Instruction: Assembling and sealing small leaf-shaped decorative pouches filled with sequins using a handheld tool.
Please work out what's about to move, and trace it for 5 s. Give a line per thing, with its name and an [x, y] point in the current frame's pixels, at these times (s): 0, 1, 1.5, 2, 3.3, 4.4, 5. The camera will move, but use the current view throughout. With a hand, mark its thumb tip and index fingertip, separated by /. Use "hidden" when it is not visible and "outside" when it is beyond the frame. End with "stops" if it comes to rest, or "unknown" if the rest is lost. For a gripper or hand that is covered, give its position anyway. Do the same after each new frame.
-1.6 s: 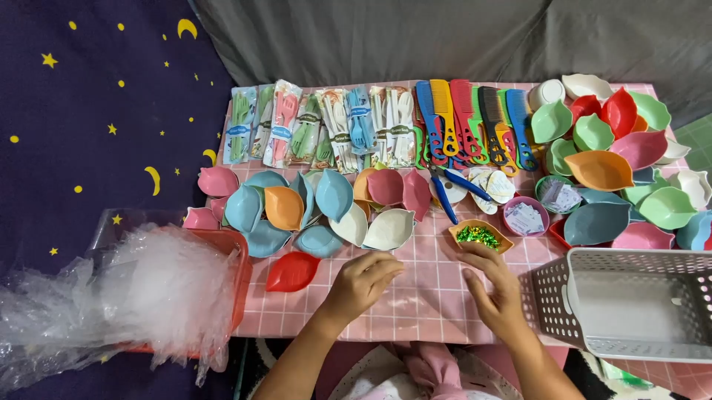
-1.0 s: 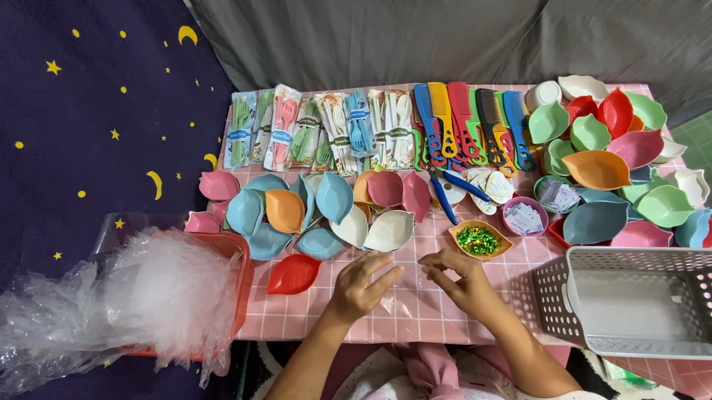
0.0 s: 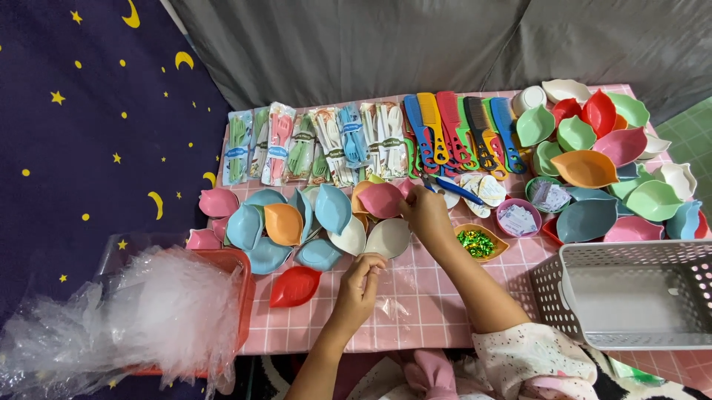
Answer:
pink leaf-shaped dish: [382, 200] [444, 203] [441, 201] [431, 220] [416, 234] [411, 257] [408, 248]
small clear plastic bag: [392, 296] [407, 261] [406, 261] [402, 265] [407, 253] [411, 256] [408, 246]
left hand: [373, 269]/[383, 270] [408, 228]/[412, 228] [411, 230]/[415, 231] [411, 227]/[414, 225] [405, 223]/[405, 196] [394, 230]/[406, 230] [388, 222]/[401, 218]
right hand: [400, 204]/[408, 206] [466, 191]/[464, 181] [463, 194]/[462, 184] [452, 202]/[443, 195] [428, 218]/[425, 217] [437, 211]/[437, 204] [514, 224]/[519, 219]

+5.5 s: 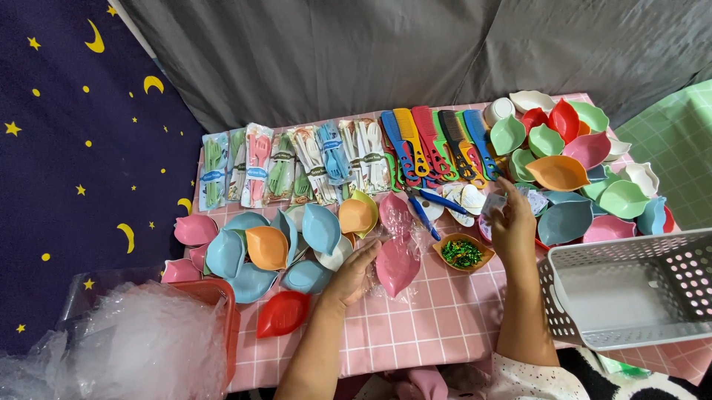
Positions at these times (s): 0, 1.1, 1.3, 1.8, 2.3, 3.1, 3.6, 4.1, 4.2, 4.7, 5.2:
pink leaf-shaped dish: [397, 267] [408, 278] [406, 277] [404, 272] [402, 263] [391, 278] [398, 304] stops
small clear plastic bag: [397, 263] [406, 275] [404, 275] [403, 269] [401, 260] [392, 271] [400, 298] stops
small white paper label: [494, 204] [422, 241] [416, 245] [404, 270] [401, 260] [390, 279] [394, 307] stops
left hand: [371, 243]/[383, 237] [400, 262]/[407, 246] [397, 260]/[404, 244] [389, 255]/[398, 244] [387, 250]/[399, 232] [386, 241]/[399, 240] [408, 270]/[421, 265] [406, 271]/[408, 262] [406, 269]/[407, 264] [404, 268]/[408, 271] [406, 265]/[408, 256]
right hand: [494, 212]/[498, 179] [430, 237]/[424, 230] [429, 239]/[423, 231] [417, 248]/[418, 244] [423, 244]/[423, 224] [419, 249]/[415, 232] [410, 259]/[404, 262] [406, 261]/[401, 268] [408, 263]/[394, 253] [409, 269]/[406, 266] [410, 266]/[408, 264]

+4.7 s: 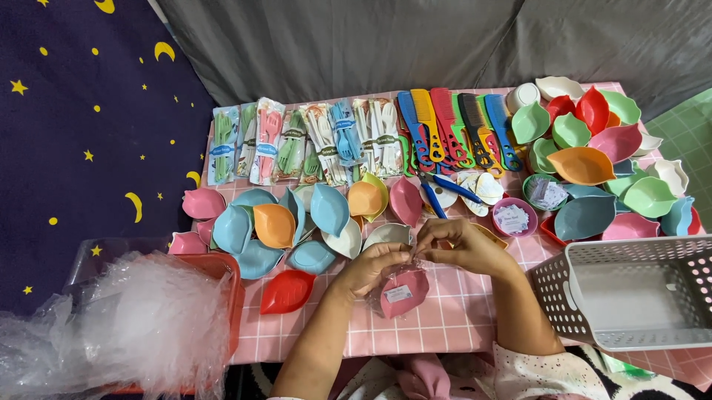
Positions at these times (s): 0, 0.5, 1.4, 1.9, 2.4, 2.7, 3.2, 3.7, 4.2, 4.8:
pink leaf-shaped dish: [404, 292] [406, 292] [411, 271] [422, 268] [403, 270] [404, 269] [403, 269] [396, 272] [405, 272] [397, 268]
small clear plastic bag: [404, 287] [406, 286] [411, 266] [421, 263] [403, 265] [403, 265] [403, 265] [396, 266] [404, 267] [397, 264]
small white paper label: [398, 293] [402, 293] [408, 273] [422, 269] [400, 271] [400, 271] [403, 272] [396, 274] [405, 272] [394, 270]
left hand: [412, 257]/[416, 260] [414, 254]/[417, 245] [404, 241]/[401, 240] [408, 245]/[402, 235] [395, 237]/[392, 238] [401, 231]/[398, 230] [409, 235]/[403, 226] [397, 240]/[397, 237] [395, 233]/[394, 235] [398, 235]/[409, 236]
right hand: [418, 259]/[415, 255] [419, 256]/[416, 254] [410, 245]/[408, 244] [413, 235]/[408, 224] [409, 241]/[405, 233] [410, 233]/[404, 229] [411, 228]/[402, 226] [406, 237]/[403, 223] [401, 238]/[402, 237] [410, 241]/[402, 228]

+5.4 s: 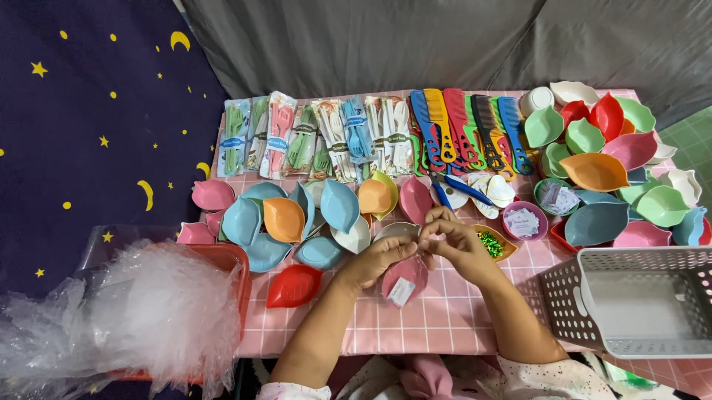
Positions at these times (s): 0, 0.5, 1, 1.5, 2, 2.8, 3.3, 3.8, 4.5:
pink leaf-shaped dish: [404, 281] [406, 292] [404, 278] [419, 288] [448, 271] [450, 267] [447, 287] [465, 295] [497, 296]
small clear plastic bag: [404, 278] [406, 289] [404, 276] [419, 286] [447, 269] [450, 266] [446, 286] [464, 293] [496, 295]
small white paper label: [400, 291] [405, 303] [402, 288] [416, 302] [445, 285] [447, 280] [442, 296] [462, 308] [495, 302]
blue-handled cutting pliers: [451, 188] [451, 188] [444, 192] [494, 195] [482, 217] [485, 249] [550, 287] [579, 312] [565, 312]
orange leaf dish of sequins: [493, 243] [493, 243] [493, 243] [493, 243] [493, 243] [493, 243] [493, 243] [522, 266] [557, 262]
left hand: [417, 243]/[430, 246] [422, 251]/[424, 264] [419, 240]/[423, 250] [445, 248]/[445, 256] [456, 224]/[457, 231] [458, 222]/[463, 229] [473, 250]/[475, 254] [487, 261]/[488, 267] [522, 258]/[528, 263]
right hand: [418, 250]/[415, 248] [420, 259]/[414, 255] [442, 222]/[460, 187] [489, 207]/[500, 175] [482, 222]/[471, 206] [472, 271]/[468, 248] [529, 328]/[577, 281] [558, 349]/[607, 309] [554, 358]/[587, 307]

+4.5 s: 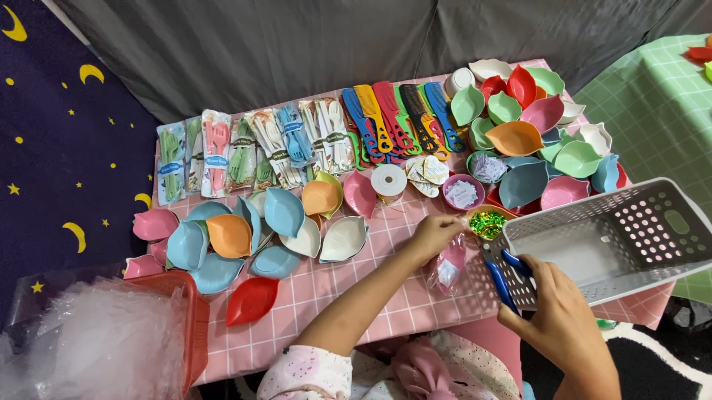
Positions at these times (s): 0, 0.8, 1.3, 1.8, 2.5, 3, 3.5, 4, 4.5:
pink leaf-shaped dish: [448, 267] [413, 250] [411, 259] [394, 285] [348, 281] [339, 288] [355, 281] [332, 274] [323, 269]
small clear plastic bag: [447, 266] [412, 248] [410, 257] [392, 284] [347, 280] [338, 287] [355, 280] [331, 273] [322, 268]
small white paper label: [447, 272] [420, 260] [418, 269] [401, 298] [370, 300] [347, 302] [353, 287] [333, 278] [320, 272]
blue-handled cutting pliers: [501, 268] [427, 199] [405, 189] [429, 201] [396, 247] [398, 240] [384, 239] stops
gold twist tie: hidden hidden hidden [388, 229] [373, 231] [368, 228] [361, 228] [353, 228] [350, 223]
left hand: [464, 227]/[470, 230] [401, 212]/[407, 215] [401, 217]/[404, 223] [395, 243]/[402, 249] [360, 234]/[368, 239] [348, 240]/[354, 242] [356, 239]/[362, 242] [340, 229]/[348, 234] [341, 231]/[345, 235]
right hand: [500, 312]/[520, 259] [429, 213]/[422, 193] [407, 197]/[401, 187] [437, 217]/[421, 199] [411, 255]/[389, 257] [405, 251]/[395, 248] [383, 257]/[380, 241] [386, 253]/[377, 242] [391, 253]/[378, 251]

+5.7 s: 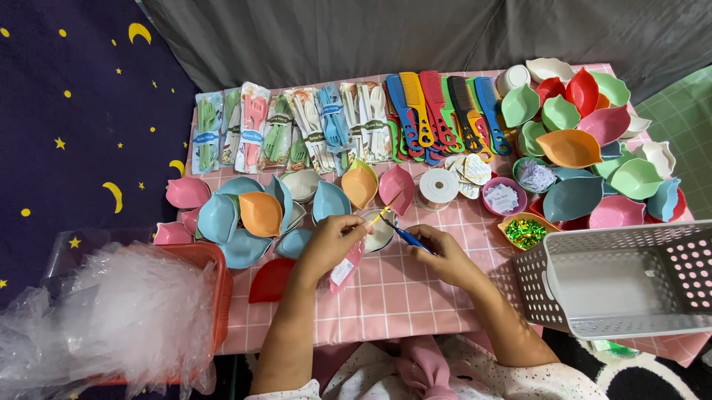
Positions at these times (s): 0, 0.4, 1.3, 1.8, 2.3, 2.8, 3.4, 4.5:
pink leaf-shaped dish: [345, 267] [343, 262] [339, 260] [365, 259] [375, 257] [383, 227] [396, 224] [392, 233]
small clear plastic bag: [345, 266] [343, 261] [339, 259] [365, 257] [377, 253] [383, 225] [396, 221] [392, 230]
small white paper label: [342, 271] [340, 266] [339, 265] [374, 265] [381, 262] [390, 230] [404, 230] [398, 238]
blue-handled cutting pliers: [405, 236] [403, 238] [405, 245] [431, 234] [434, 246] stops
gold twist tie: [377, 218] [377, 218] [365, 217] [373, 216] [396, 211] [393, 193] [390, 194] [388, 199]
left hand: [370, 230]/[372, 232] [370, 225]/[374, 230] [361, 220]/[367, 225] [368, 216]/[379, 223] [391, 216]/[397, 219] [384, 186]/[388, 189] [386, 192]/[390, 194] [388, 198]/[381, 189]
right hand: [406, 251]/[399, 239] [402, 252]/[399, 244] [407, 262]/[407, 229] [429, 252]/[446, 222] [415, 215]/[417, 207] [409, 190]/[406, 192] [392, 195]/[393, 197] [391, 201]/[387, 202]

